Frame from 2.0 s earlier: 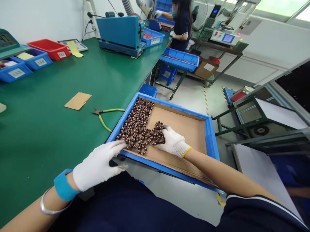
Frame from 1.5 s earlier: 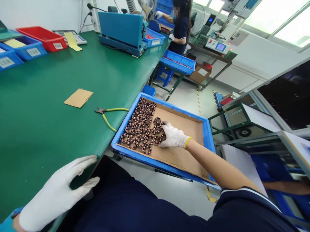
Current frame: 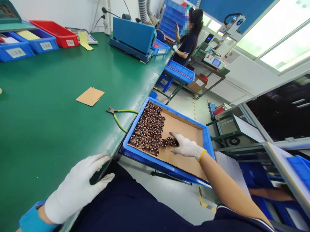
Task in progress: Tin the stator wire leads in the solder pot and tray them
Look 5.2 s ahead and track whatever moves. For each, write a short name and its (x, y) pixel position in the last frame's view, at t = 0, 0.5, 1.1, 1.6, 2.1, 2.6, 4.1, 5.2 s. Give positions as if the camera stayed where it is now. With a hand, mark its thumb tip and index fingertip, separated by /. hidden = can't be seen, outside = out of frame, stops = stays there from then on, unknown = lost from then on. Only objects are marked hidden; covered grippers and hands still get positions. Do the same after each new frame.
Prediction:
copper-wound stator: (174, 142) (173, 122) (172, 115) (168, 114) (168, 114) (168, 114) hidden hidden
copper-wound stator: (164, 143) (164, 143) (164, 143) (164, 143) (169, 139) (178, 119) hidden hidden
left hand: (112, 175)/(110, 157) (110, 172)/(109, 155) (108, 169)/(108, 154) (109, 169)/(107, 154) (107, 169)/(106, 153) (110, 167)/(108, 153) (86, 145)/(99, 146) (103, 145)/(108, 144)
right hand: (172, 147)/(170, 131) (170, 124)/(171, 121) (170, 114)/(172, 112) unknown

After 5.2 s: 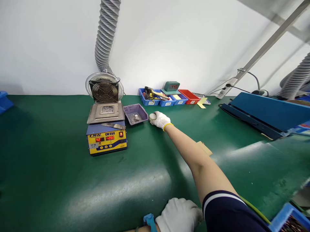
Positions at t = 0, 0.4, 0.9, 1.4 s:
left hand: (191, 214)/(192, 215) (189, 213)/(190, 214) (195, 219)/(193, 216) (198, 220)/(194, 217)
right hand: (151, 123)/(154, 113) (151, 120)/(155, 113) (156, 125)/(151, 111) (159, 123)/(153, 116)

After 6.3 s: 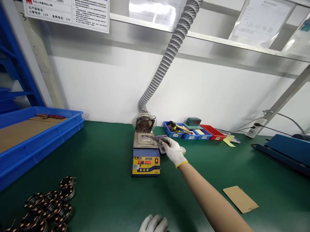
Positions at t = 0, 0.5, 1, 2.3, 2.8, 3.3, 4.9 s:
flat metal scraper: (157, 139) (155, 137) (158, 138) (150, 137) (150, 137) (159, 139) (144, 136)
right hand: (163, 143)/(159, 140) (160, 136)/(157, 134) (161, 137)/(158, 136) (154, 138)/(152, 136) (154, 137)/(152, 135) (161, 138)/(158, 136) (144, 131)/(145, 129)

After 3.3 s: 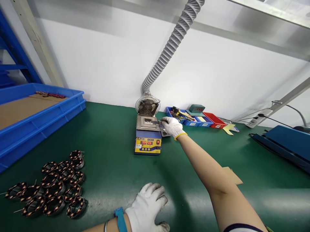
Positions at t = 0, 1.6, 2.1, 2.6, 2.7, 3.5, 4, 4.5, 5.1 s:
flat metal scraper: (161, 122) (146, 119) (157, 117) (154, 124) (154, 124) (169, 126) (175, 128) (175, 133) (165, 133)
right hand: (163, 121)/(160, 120) (147, 114)/(148, 112) (157, 116)/(157, 117) (154, 124)/(153, 124) (154, 125)/(152, 124) (169, 126)/(167, 124) (175, 130)/(172, 127) (176, 135)/(174, 132) (169, 136)/(166, 131)

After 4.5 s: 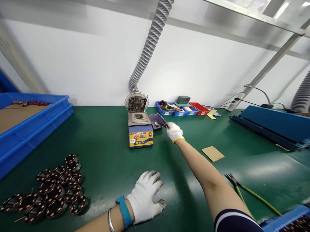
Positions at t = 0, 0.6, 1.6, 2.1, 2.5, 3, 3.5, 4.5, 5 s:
flat metal scraper: (165, 124) (156, 126) (147, 127) stops
copper-wound stator with wire leads: (80, 205) (80, 205) (80, 205) (73, 204) (130, 175) (136, 172) (135, 173) (136, 171) (137, 170)
left hand: (165, 204)/(163, 185) (166, 206)/(164, 185) (113, 194)/(100, 189) (95, 192)/(76, 199) (132, 180)/(128, 168) (141, 175)/(135, 168) (137, 177)/(135, 168) (138, 174)/(135, 164) (136, 171)/(136, 163)
right hand: (167, 126)/(165, 124) (160, 128)/(157, 124) (153, 147)/(153, 143) (147, 162)/(143, 159) (135, 180)/(132, 162) (142, 171)/(136, 165) (149, 161)/(147, 162) (143, 169)/(143, 170) (143, 170)/(142, 169)

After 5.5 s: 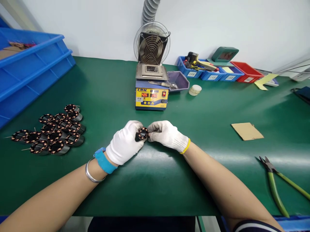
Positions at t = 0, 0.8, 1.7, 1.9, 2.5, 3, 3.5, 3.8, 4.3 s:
copper-wound stator with wire leads: (142, 134) (139, 132) (146, 128) (146, 128) (147, 125) (148, 123) (162, 64) (153, 48) (147, 52)
left hand: (140, 135)/(140, 127) (145, 136)/(139, 124) (134, 126)/(133, 126) (143, 134)/(137, 138) (127, 126)/(126, 127) (121, 120)/(120, 127) (148, 135)/(147, 129) stops
right hand: (150, 137)/(147, 135) (147, 135)/(145, 131) (143, 131)/(145, 119) (142, 129)/(144, 119) (144, 126)/(147, 116) (144, 126)/(149, 114) (158, 72)/(164, 64) (155, 62)/(155, 51) (147, 55)/(152, 58)

